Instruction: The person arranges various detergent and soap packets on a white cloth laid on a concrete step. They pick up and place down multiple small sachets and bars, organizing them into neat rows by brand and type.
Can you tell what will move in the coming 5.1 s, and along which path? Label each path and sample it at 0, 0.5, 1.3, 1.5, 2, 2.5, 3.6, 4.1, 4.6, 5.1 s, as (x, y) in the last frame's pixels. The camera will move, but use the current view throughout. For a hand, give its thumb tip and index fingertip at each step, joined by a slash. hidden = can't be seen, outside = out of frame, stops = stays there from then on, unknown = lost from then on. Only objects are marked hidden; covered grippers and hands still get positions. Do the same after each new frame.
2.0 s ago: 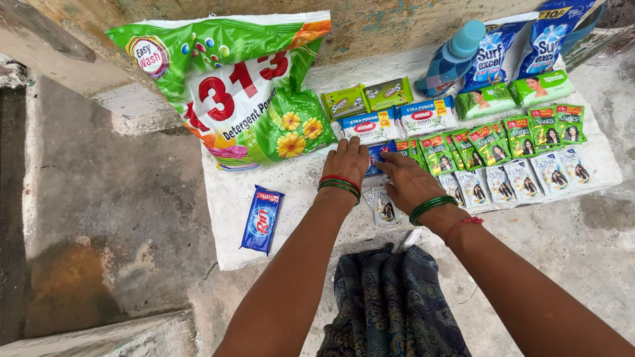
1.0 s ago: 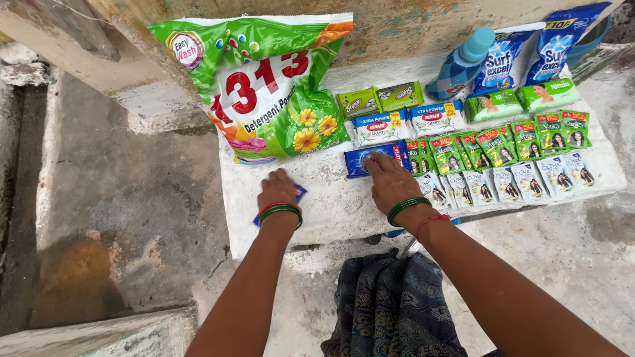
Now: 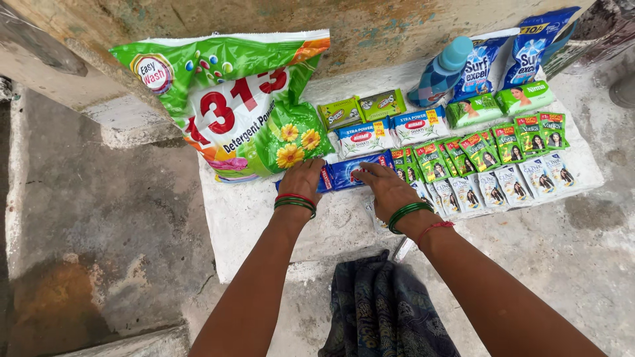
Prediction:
white Clinic Plus shampoo sachet: (380, 216) (380, 216) (380, 216) (380, 216) (380, 216) (384, 215) (341, 216) stops
white Clinic Plus shampoo sachet: hidden hidden hidden hidden hidden (399, 208) (364, 208) (367, 210) (367, 207) (363, 207)
left hand: (317, 193)/(322, 165) (305, 168)/(321, 153) (313, 184)/(320, 170) (317, 182)/(321, 170) (328, 175)/(329, 162) (384, 237)/(380, 188) (341, 236)/(335, 197) (348, 237)/(337, 198) (347, 230)/(340, 201) (334, 220)/(325, 195)
right hand: (381, 196)/(354, 176) (391, 202)/(358, 180) (367, 182)/(353, 163) (369, 182)/(354, 164) (378, 194)/(361, 165) (409, 229)/(387, 185) (372, 227)/(355, 191) (374, 232)/(355, 194) (379, 225)/(354, 192) (371, 226)/(349, 193)

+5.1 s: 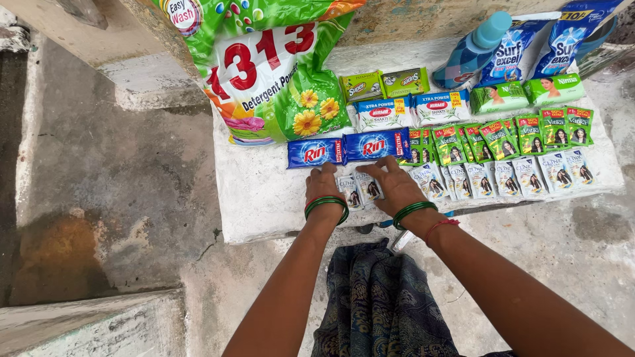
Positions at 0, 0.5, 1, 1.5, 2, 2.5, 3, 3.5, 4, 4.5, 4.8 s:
white Clinic Plus shampoo sachet: (350, 192) (317, 191) (318, 195) (315, 190) (315, 190) (312, 192) (305, 185) (256, 174) (251, 169) (250, 168) (248, 165)
white Clinic Plus shampoo sachet: (370, 186) (336, 191) (339, 194) (340, 187) (337, 188) (334, 189) (322, 182) (281, 171) (269, 169) (266, 167) (267, 164)
white Clinic Plus shampoo sachet: (430, 184) (430, 184) (430, 184) (429, 179) (385, 179) (375, 180) stops
left hand: (340, 195)/(334, 169) (308, 185)/(306, 172) (308, 181)/(315, 164) (416, 189)/(408, 171) (348, 174)/(352, 162) (314, 196)/(302, 178) (297, 189)/(291, 183) (249, 185)/(247, 175) (256, 183)/(248, 171) (261, 184)/(249, 170) (275, 179)/(265, 159)
right hand: (378, 204)/(359, 167) (348, 205)/(328, 172) (353, 208)/(339, 174) (433, 187)/(445, 165) (387, 182)/(395, 170) (336, 205)/(337, 170) (324, 188)/(334, 171) (283, 174)/(284, 166) (282, 176)/(281, 163) (285, 182)/(280, 163) (330, 178)/(326, 161)

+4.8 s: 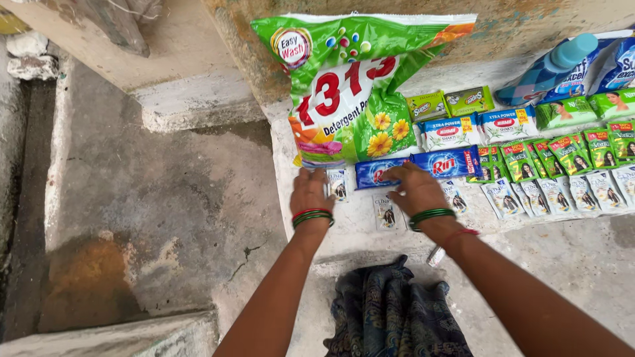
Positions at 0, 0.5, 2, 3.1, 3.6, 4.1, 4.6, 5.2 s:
white Clinic Plus shampoo sachet: (385, 211) (381, 204) hidden (313, 223) stops
white Clinic Plus shampoo sachet: hidden hidden (416, 211) (353, 212) (336, 220) (342, 215) (334, 223) (334, 223)
white Clinic Plus shampoo sachet: (453, 198) (453, 198) (453, 198) (453, 198) (453, 198) (453, 198) (450, 195) (401, 207)
left hand: (333, 198)/(325, 180) (375, 203)/(367, 190) (337, 210)/(330, 202) (342, 211)/(336, 199) (323, 225)/(315, 210) (338, 217)/(329, 202) (421, 203)/(410, 190) (385, 207)/(373, 200)
right hand: (391, 196)/(386, 179) (385, 210)/(384, 187) (362, 212)/(355, 197) (356, 210)/(357, 198) (340, 220)/(342, 209) (349, 217)/(350, 199) (443, 196)/(456, 174) (399, 205)/(403, 197)

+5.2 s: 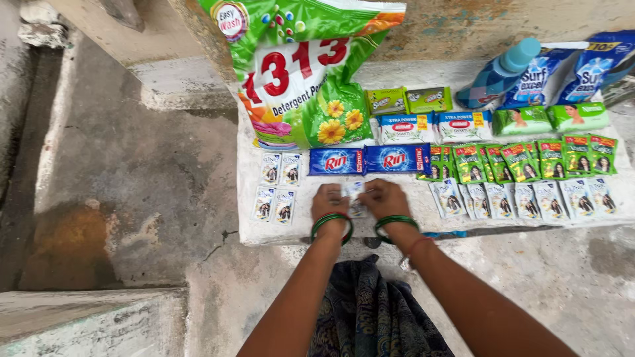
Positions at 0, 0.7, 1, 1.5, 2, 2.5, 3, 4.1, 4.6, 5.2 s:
white Clinic Plus shampoo sachet: (354, 197) (330, 172) stops
white Clinic Plus shampoo sachet: (447, 198) (447, 198) (447, 198) (447, 198) (447, 198) (451, 192) (409, 172) (355, 173) (351, 170) (351, 170)
left hand: (348, 200)/(338, 191) (324, 187)/(319, 165) (325, 191)/(317, 165) (323, 191)/(313, 165) (359, 187)/(362, 162) (426, 194)/(420, 172) (403, 182)/(385, 171) (347, 191)/(343, 170) (319, 196)/(313, 176) (291, 210)/(279, 200)
right hand: (360, 198)/(366, 191) (339, 176)/(344, 169) (338, 178)/(344, 163) (339, 183)/(342, 165) (370, 185)/(375, 165) (451, 203)/(461, 178) (416, 176)/(422, 169) (361, 191)/(356, 174) (331, 197)/(327, 186) (301, 213)/(303, 198)

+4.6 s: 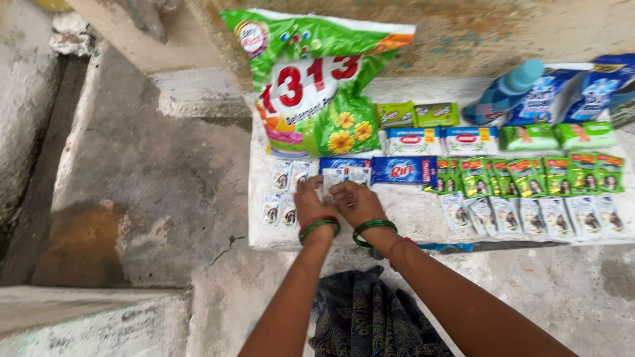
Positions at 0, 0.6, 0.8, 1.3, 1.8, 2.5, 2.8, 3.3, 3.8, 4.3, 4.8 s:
white Clinic Plus shampoo sachet: (272, 209) (272, 209) (272, 209) (272, 209) (272, 209) (272, 209) (272, 209) (272, 198) (323, 181) (410, 176) (414, 175)
white Clinic Plus shampoo sachet: (290, 211) (296, 205) (308, 207) (370, 181) (387, 177) stops
left hand: (326, 202)/(320, 181) (297, 214)/(286, 204) (305, 214)/(296, 205) (363, 189)/(354, 180) (384, 192)/(379, 175) (381, 188)/(378, 165) (345, 185)/(338, 162) (281, 209)/(266, 194) (324, 186)/(322, 179) (394, 184)/(394, 172) (398, 193)/(398, 171)
right hand: (337, 203)/(334, 191) (307, 218)/(310, 203) (311, 217)/(317, 204) (376, 184)/(386, 176) (391, 190)/(397, 170) (384, 187)/(389, 170) (352, 184)/(350, 169) (295, 205)/(293, 194) (335, 184)/(338, 178) (418, 179)/(422, 177) (414, 181)/(421, 176)

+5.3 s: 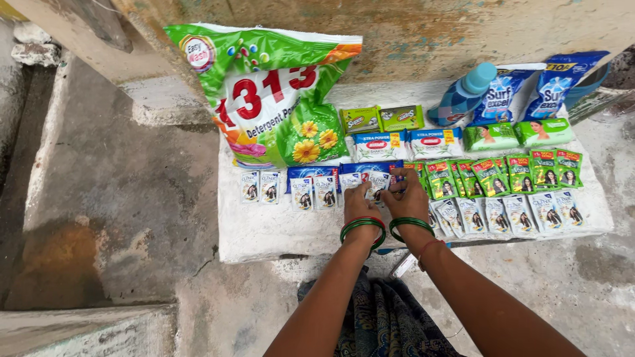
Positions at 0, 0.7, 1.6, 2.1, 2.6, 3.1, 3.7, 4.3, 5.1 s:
white Clinic Plus shampoo sachet: (250, 186) (250, 186) (250, 186) (250, 186) (250, 186) (250, 186) (250, 186) (255, 185) (263, 188)
white Clinic Plus shampoo sachet: (270, 187) (280, 188) (298, 175) (400, 184) (399, 189) (396, 187) (395, 188) (401, 190) (401, 190)
left hand: (367, 205)/(368, 182) (293, 198)/(287, 177) (297, 176)/(294, 171) (386, 200)/(391, 180) (388, 208)/(388, 183) (377, 208)/(371, 188) (373, 208)/(368, 181) (283, 196)/(273, 177) (268, 190)/(266, 185)
right hand: (382, 195)/(395, 174) (297, 193)/(294, 180) (311, 180)/(307, 171) (404, 190)/(404, 178) (398, 194)/(400, 182) (395, 195)/(394, 181) (393, 195)/(390, 177) (293, 196)/(287, 182) (282, 193)/(277, 185)

